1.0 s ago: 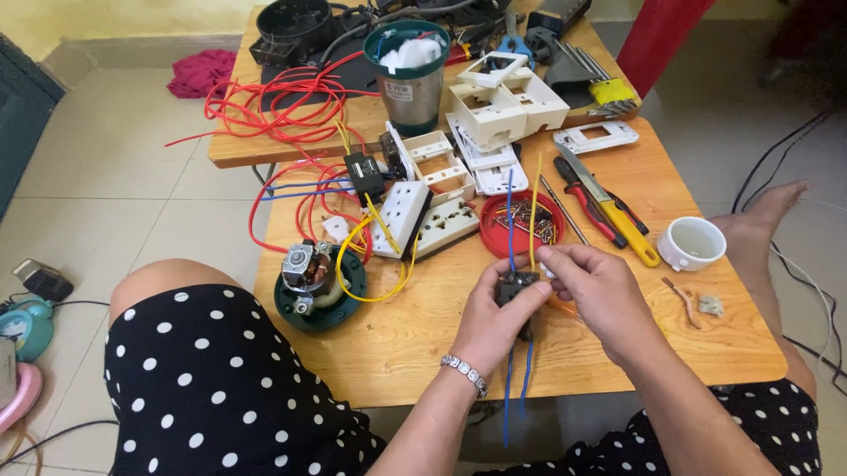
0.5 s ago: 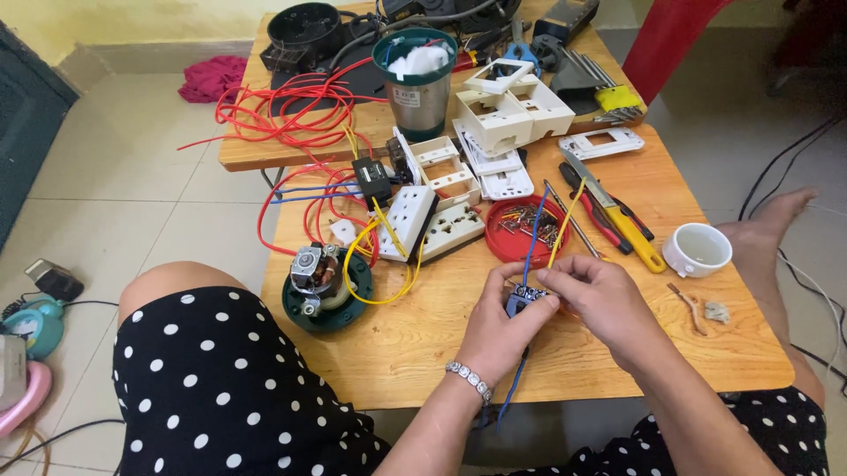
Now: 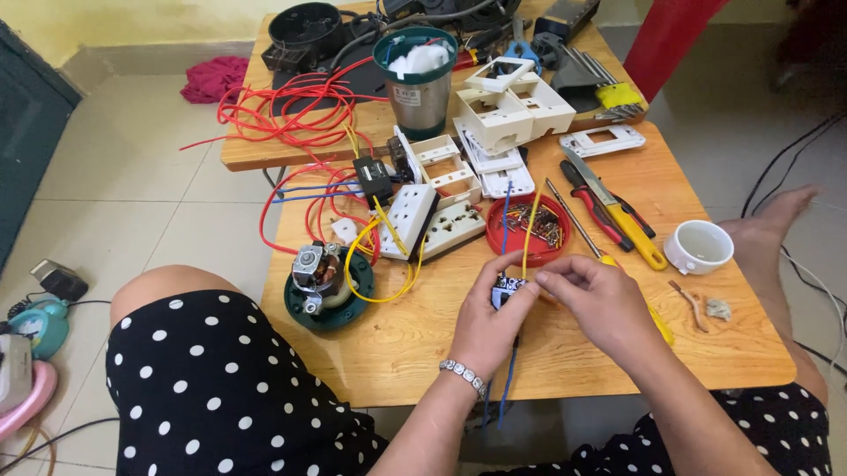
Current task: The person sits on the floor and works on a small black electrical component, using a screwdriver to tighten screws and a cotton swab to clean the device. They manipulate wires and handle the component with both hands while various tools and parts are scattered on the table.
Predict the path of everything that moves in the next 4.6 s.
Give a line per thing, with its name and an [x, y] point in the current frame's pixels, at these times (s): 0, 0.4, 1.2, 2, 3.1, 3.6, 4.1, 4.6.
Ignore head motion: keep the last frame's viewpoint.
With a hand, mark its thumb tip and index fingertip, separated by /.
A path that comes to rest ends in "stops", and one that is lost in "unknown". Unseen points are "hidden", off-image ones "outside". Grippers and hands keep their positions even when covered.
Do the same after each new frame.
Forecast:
small black component with blue and yellow wires: [507, 294] [509, 295] [496, 291] [499, 289] [502, 283] [494, 282] [495, 282] [501, 296]
small white cotton wad: hidden hidden [556, 280] hidden hidden hidden hidden [506, 269]
left hand: [539, 289]/[525, 256] [545, 303]/[508, 246] [525, 293]/[491, 242] [524, 290]/[492, 242] [524, 273]/[494, 241] [515, 276]/[485, 239] [518, 284]/[468, 239] [483, 261]/[493, 252]
right hand: [545, 283]/[542, 278] [555, 288]/[547, 275] [566, 291]/[566, 286] [535, 313]/[533, 305] [547, 319]/[547, 313] [538, 312]/[527, 294] [529, 303]/[524, 294] [515, 277]/[512, 262]

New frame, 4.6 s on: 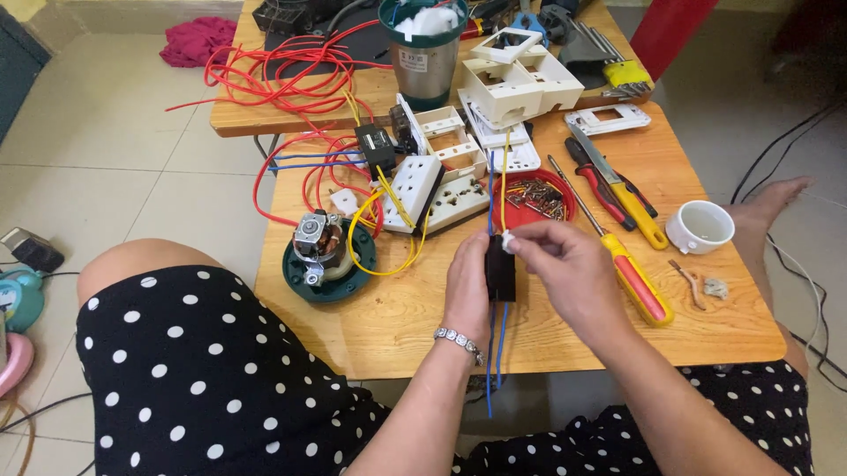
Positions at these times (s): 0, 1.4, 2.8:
left hand: [485, 233]/[493, 225] [487, 232]/[501, 226] [466, 221]/[484, 234]
right hand: [517, 250]/[514, 235] [510, 242]/[509, 232] [528, 258]/[526, 249]

